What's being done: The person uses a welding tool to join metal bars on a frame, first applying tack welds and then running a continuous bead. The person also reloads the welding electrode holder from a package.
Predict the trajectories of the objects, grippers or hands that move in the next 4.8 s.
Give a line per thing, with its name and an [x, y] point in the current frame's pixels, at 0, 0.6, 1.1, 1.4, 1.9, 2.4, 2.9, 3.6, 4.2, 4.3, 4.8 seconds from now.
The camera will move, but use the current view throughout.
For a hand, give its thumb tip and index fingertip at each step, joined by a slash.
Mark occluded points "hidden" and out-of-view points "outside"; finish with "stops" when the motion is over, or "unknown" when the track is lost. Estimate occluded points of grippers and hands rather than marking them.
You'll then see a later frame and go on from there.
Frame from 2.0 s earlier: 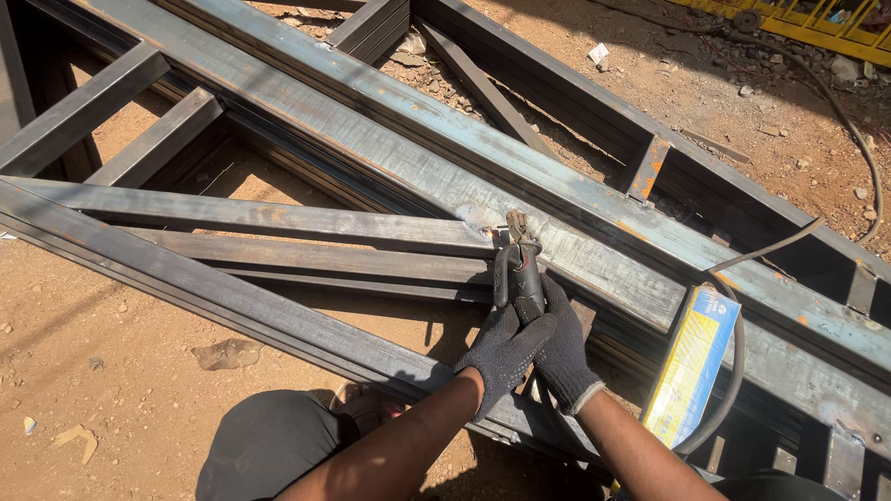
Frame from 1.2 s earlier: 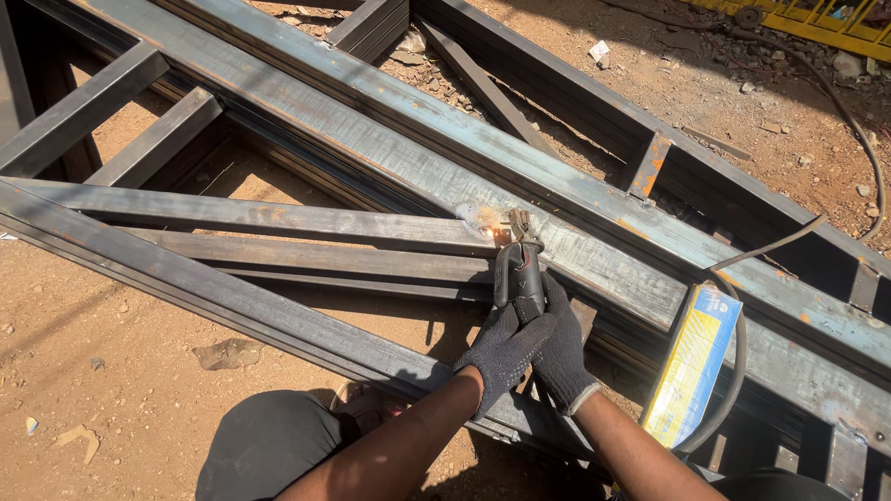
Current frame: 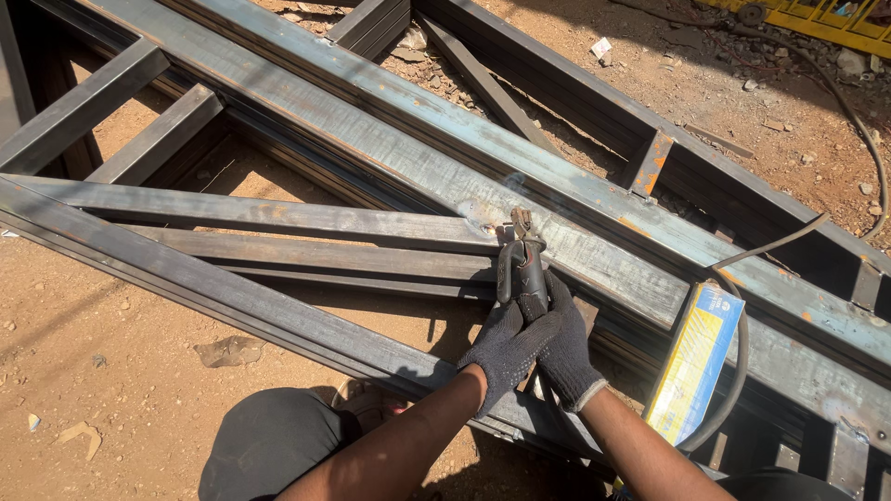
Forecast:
black welding electrode holder: [525, 269] [520, 273] [521, 273] [520, 275] [523, 272] [520, 276] [526, 272] [520, 275] [727, 299] [779, 358] outside
short welding electrode stub: [505, 224] [502, 226] [498, 228] [499, 228] [501, 227] [502, 228] [503, 229] [597, 211] [729, 186] [786, 242] outside
left hand: [560, 318]/[543, 301] [560, 315]/[535, 293] [556, 320]/[542, 307] [560, 320]/[527, 291] [561, 320]/[539, 299] [561, 319]/[534, 286] [560, 321]/[543, 304] [555, 320]/[535, 303] [604, 406]/[578, 354] [588, 439]/[578, 392] [493, 439]/[480, 404]
right hand: [519, 302]/[539, 282] [517, 302]/[535, 284] [520, 302]/[538, 283] [520, 301]/[537, 284] [521, 303]/[541, 279] [518, 305]/[537, 285] [519, 302]/[538, 276] [518, 305]/[538, 286] [706, 356]/[685, 333] [710, 415]/[714, 371] outside

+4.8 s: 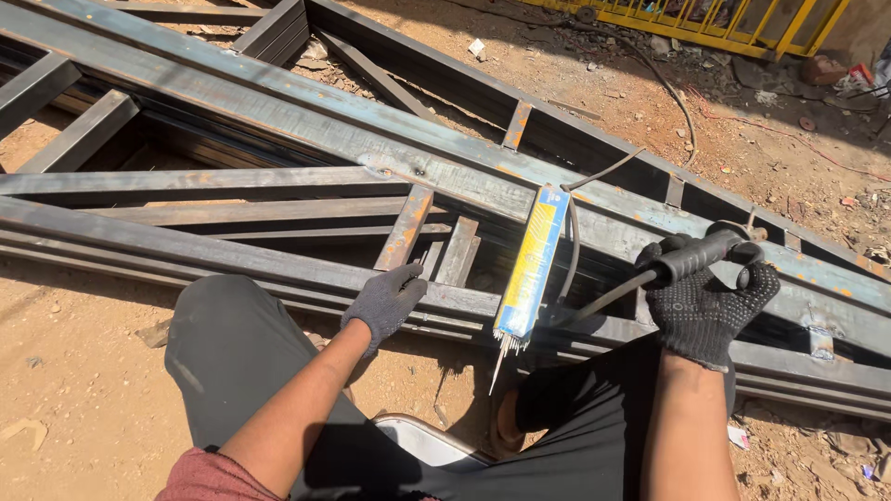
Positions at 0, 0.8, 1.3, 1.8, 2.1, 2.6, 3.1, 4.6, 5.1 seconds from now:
black welding electrode holder: [707, 252] [705, 256] [692, 291] [673, 253] [668, 259] [661, 261] [675, 254] [565, 241] [548, 252]
long welding electrode rod: hidden hidden hidden [512, 381] [498, 362] [475, 409] [419, 136] [462, 137] [420, 181]
left hand: [425, 287]/[418, 271] [531, 422]/[511, 403] [519, 476]/[514, 462] [512, 405]/[505, 414] [509, 360]/[511, 365] [432, 458]/[433, 474] [434, 310]/[352, 180] [500, 204]/[491, 181] [433, 229]/[437, 180]
right hand: [762, 266]/[717, 241] [664, 265]/[692, 258] [700, 271]/[707, 268] [696, 227]/[702, 228] [696, 231]/[699, 233] [684, 234]/[691, 242] [693, 234]/[688, 223] [545, 273]/[542, 249] [539, 281]/[536, 245]

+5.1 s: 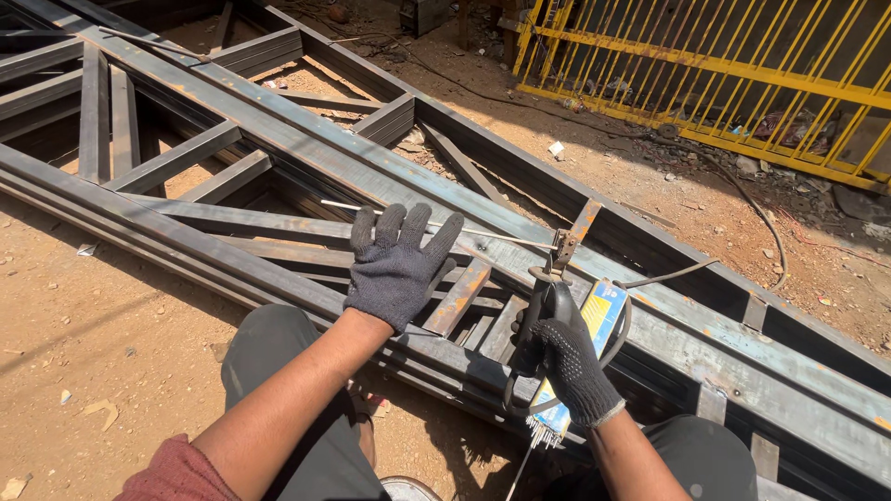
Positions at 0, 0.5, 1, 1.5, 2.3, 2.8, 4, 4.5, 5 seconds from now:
black welding electrode holder: [547, 298] [537, 301] [523, 307] [596, 261] [548, 277] stops
long welding electrode rod: [439, 225] [416, 242] [443, 234] [547, 184] [502, 226] stops
left hand: [446, 264]/[452, 221] [404, 248]/[418, 233] [406, 241]/[399, 239] [529, 306]/[522, 300] [536, 301]/[537, 318] [532, 302]/[533, 322] stops
right hand: [538, 323]/[537, 292] [526, 332]/[531, 296] [510, 324]/[514, 312] [579, 267]/[591, 259] [528, 283]/[543, 287] stops

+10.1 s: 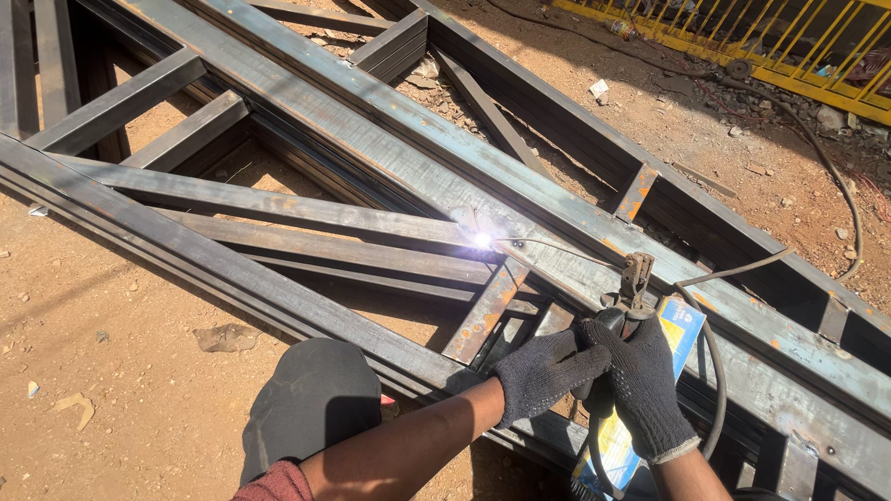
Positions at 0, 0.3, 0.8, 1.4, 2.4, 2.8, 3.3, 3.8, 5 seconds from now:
left hand: [610, 358]/[596, 376] [610, 354]/[607, 360] [609, 358]/[603, 365] [611, 356]/[606, 356] [612, 357]/[603, 376] [608, 357]/[599, 368] stops

